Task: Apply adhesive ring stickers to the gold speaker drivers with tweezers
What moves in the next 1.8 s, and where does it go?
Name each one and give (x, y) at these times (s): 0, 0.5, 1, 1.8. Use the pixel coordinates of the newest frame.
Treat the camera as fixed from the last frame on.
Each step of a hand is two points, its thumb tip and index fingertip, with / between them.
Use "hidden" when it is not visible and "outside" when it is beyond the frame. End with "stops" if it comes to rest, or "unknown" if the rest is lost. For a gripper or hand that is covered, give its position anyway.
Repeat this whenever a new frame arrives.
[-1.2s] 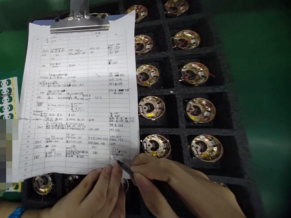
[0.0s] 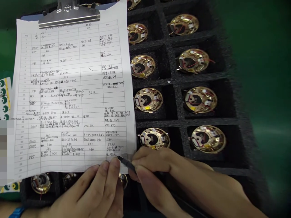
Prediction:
black pen: (157, 183) (212, 202) (163, 183) (162, 183)
left hand: (120, 206)/(116, 175) (122, 202)/(125, 170) (121, 202)/(128, 173) (124, 201)/(128, 171)
right hand: (140, 160)/(138, 180) (154, 156)/(158, 181) (139, 159)/(141, 177) (142, 160)/(139, 178)

